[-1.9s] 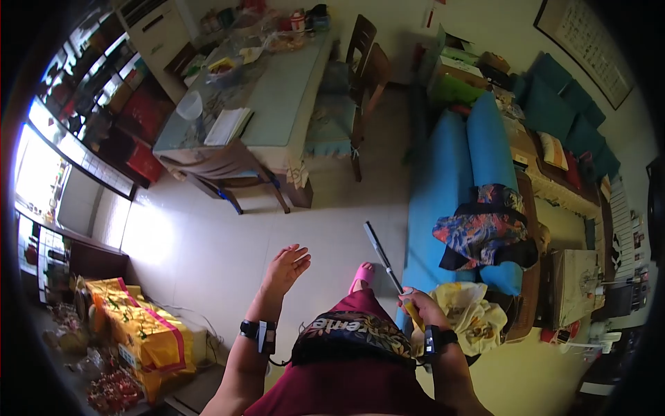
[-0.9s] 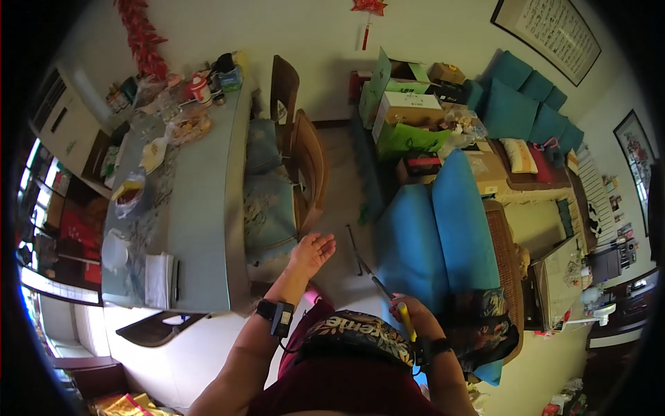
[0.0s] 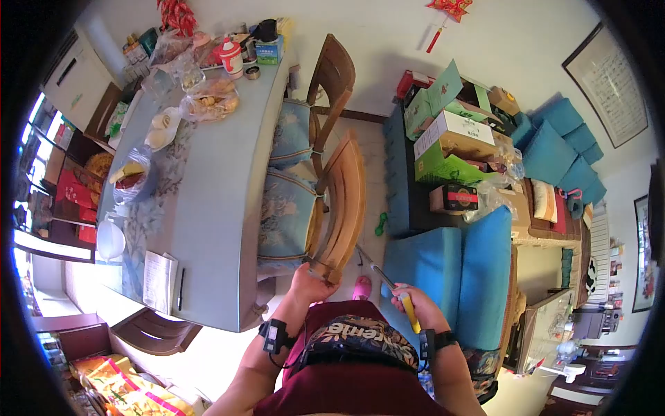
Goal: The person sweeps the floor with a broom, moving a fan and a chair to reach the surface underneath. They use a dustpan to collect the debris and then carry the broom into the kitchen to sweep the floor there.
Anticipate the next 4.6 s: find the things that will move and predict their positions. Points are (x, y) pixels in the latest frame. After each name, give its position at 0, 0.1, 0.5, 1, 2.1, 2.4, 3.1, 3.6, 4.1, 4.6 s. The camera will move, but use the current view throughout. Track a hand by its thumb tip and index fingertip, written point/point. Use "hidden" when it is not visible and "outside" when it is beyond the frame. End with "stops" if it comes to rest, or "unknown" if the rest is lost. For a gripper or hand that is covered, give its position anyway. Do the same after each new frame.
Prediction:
broom with yellow grip: (384, 279) (389, 272) (403, 242) (399, 215) (406, 143) (395, 140) (395, 128) (382, 132) (398, 141) (390, 131)
wooden chair with blue cushion: (317, 218) (315, 219) (306, 201) stops
left hand: (310, 262)/(334, 266) (312, 264)/(335, 270) (298, 249)/(300, 249) (359, 180)/(358, 176) (359, 136)/(354, 131) (358, 131)/(354, 126) stops
right hand: (397, 291)/(397, 284) (402, 285)/(400, 279) (419, 266)/(414, 260) (408, 232)/(405, 228) (407, 155)/(406, 157) (400, 159)/(402, 158) (395, 140)/(396, 143) (389, 153)/(391, 152) (404, 160)/(405, 160) (404, 153)/(403, 154)

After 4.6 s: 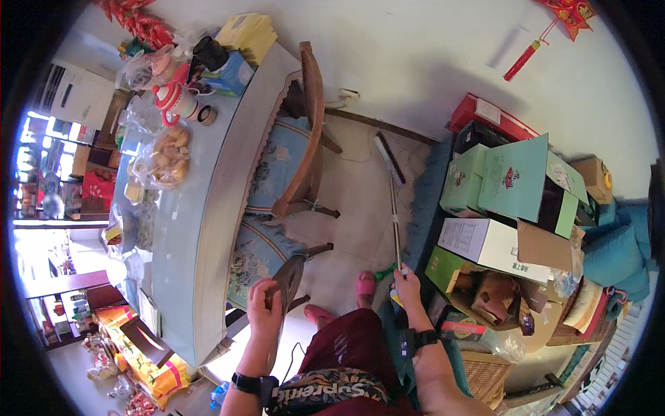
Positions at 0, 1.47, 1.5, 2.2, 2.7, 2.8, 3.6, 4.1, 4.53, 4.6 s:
broom with yellow grip: (395, 220) (374, 231) (371, 228) (383, 253) (370, 277) (354, 271) (376, 299) (358, 316) (333, 360) (331, 367)
left hand: (277, 294)/(272, 284) (274, 168)/(265, 148) (274, 168)/(266, 149) (281, 189)/(274, 170) (276, 221)/(254, 196) (263, 241)/(245, 219) (244, 316)/(242, 305) (258, 365)/(251, 348) (264, 386)/(254, 371) (264, 387)/(254, 374)
right hand: (396, 271)/(400, 264) (393, 268)/(395, 258) (389, 263)/(391, 254) (395, 302)/(399, 292) (398, 316)/(402, 311) (379, 303)/(382, 300) (398, 336)/(400, 332) (364, 347)/(369, 343) (337, 386)/(342, 383) (337, 393)/(342, 389)

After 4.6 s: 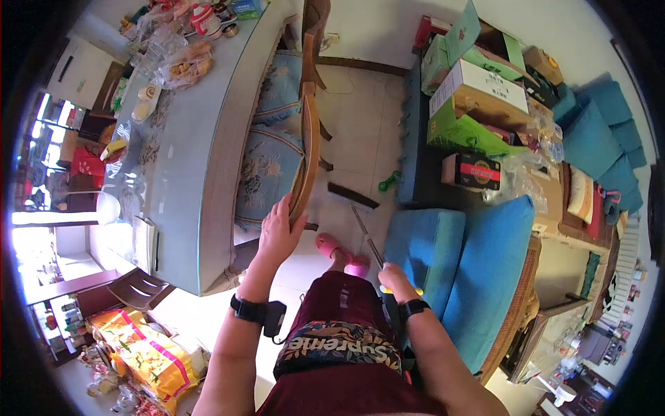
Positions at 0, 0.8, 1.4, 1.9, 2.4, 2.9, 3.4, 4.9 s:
broom with yellow grip: (367, 236) (356, 267) (339, 281) (319, 237) (340, 252) (336, 316) (275, 321) (311, 343)
left hand: (302, 217)/(289, 195) (279, 260)/(281, 240) (277, 257)/(282, 241) (280, 254)/(286, 240) (280, 255)/(286, 241) (252, 308)/(238, 292) (236, 356)/(238, 351) (246, 382)/(248, 377)
right hand: (381, 270)/(385, 269) (357, 304)/(363, 299) (350, 321)/(358, 313) (331, 257)/(330, 252) (367, 277)/(366, 274) (345, 354)/(353, 346) (296, 360)/(303, 351) (328, 377)/(334, 371)

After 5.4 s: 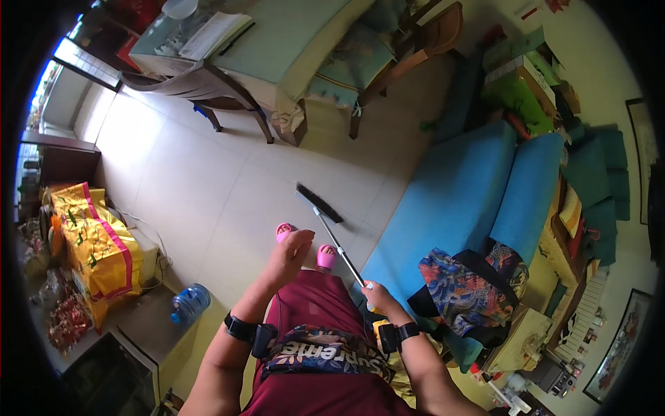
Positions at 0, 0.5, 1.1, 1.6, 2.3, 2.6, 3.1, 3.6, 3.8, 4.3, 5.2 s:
broom with yellow grip: (340, 250) (390, 224) (317, 282) (314, 306) (297, 279) (251, 291) (315, 244) (254, 260) (242, 250) (238, 253) (227, 199)
left hand: (308, 244)/(311, 236) (278, 280)/(280, 271) (240, 312)/(243, 305) (241, 322)/(245, 315) (226, 320)/(229, 313) (207, 317)/(209, 310) (193, 310)/(195, 303) (202, 287)/(204, 278) (195, 291)/(196, 283) (181, 307)/(182, 299) (176, 291)/(176, 285)
right hand: (362, 288)/(362, 283) (392, 255)/(390, 258) (340, 330)/(345, 322) (323, 342)/(326, 338) (307, 313)/(309, 309) (275, 320)/(275, 318) (330, 277)/(336, 273) (286, 284)/(285, 282) (281, 269)/(283, 267) (266, 274)/(269, 268) (256, 197)/(256, 192)

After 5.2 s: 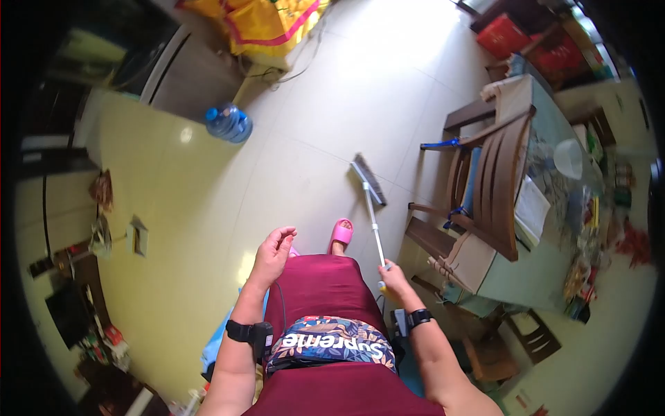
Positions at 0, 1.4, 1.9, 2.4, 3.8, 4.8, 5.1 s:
broom with yellow grip: (374, 226) (310, 243) (335, 278) (275, 272) (372, 242) (304, 169) (381, 89)
left hand: (290, 238)/(294, 230) (274, 319)/(274, 313) (286, 332)/(285, 326) (281, 343)/(281, 337) (264, 274)/(267, 267) (216, 183)/(222, 177) (287, 78)/(293, 76)
right hand: (380, 267)/(382, 260) (366, 269)/(362, 254) (387, 280)/(382, 268) (320, 282)/(314, 268) (395, 278)/(396, 274) (337, 219)/(340, 208) (406, 133)/(404, 130)

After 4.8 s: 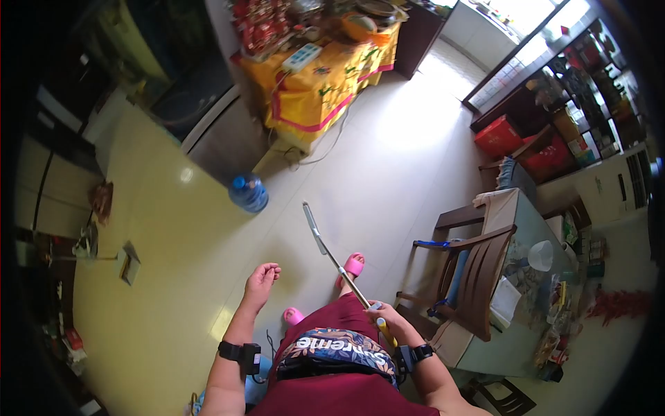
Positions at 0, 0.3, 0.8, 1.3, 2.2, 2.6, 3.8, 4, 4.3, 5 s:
broom with yellow grip: (341, 269) (407, 215) (451, 155) (475, 110) (490, 62) (489, 46) (494, 34) (500, 37) (508, 44) (520, 57)
left hand: (272, 270)/(277, 266) (350, 202)/(353, 200) (417, 117)/(418, 119) (461, 63)/(461, 66) (472, 31)/(471, 33) (480, 24)/(479, 26) (483, 13)/(483, 15) (490, 18)/(490, 19) (500, 23)/(500, 24) unknown
right hand: (364, 311)/(364, 303) (422, 253)/(418, 248) (463, 184)/(459, 184) (485, 128)/(483, 132) (497, 69)/(496, 74) (495, 51)/(495, 56) (495, 34)/(495, 38) (499, 36)/(499, 38) (506, 41)/(507, 46) (516, 51)/(517, 55)

